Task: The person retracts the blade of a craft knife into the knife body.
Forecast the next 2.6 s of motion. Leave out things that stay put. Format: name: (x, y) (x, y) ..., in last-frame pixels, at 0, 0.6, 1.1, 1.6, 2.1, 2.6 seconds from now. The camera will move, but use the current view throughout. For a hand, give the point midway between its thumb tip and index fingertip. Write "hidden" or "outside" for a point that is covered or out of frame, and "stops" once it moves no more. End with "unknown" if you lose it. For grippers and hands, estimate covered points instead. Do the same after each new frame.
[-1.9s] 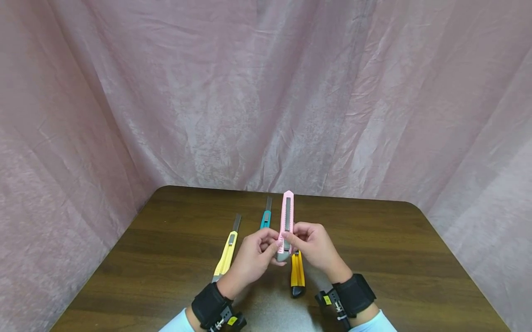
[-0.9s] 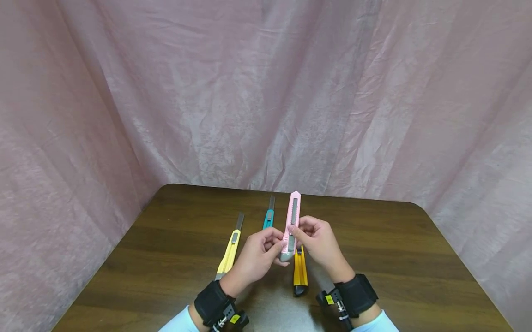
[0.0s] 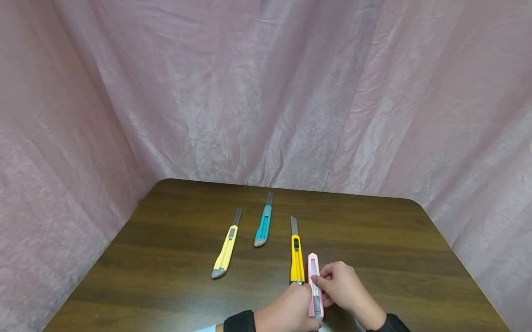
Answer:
left hand: (315, 314) (312, 320) (312, 320) (311, 320) (298, 314) (284, 294)
right hand: (309, 280) (311, 278) (310, 277) (311, 272) (295, 239) (286, 238)

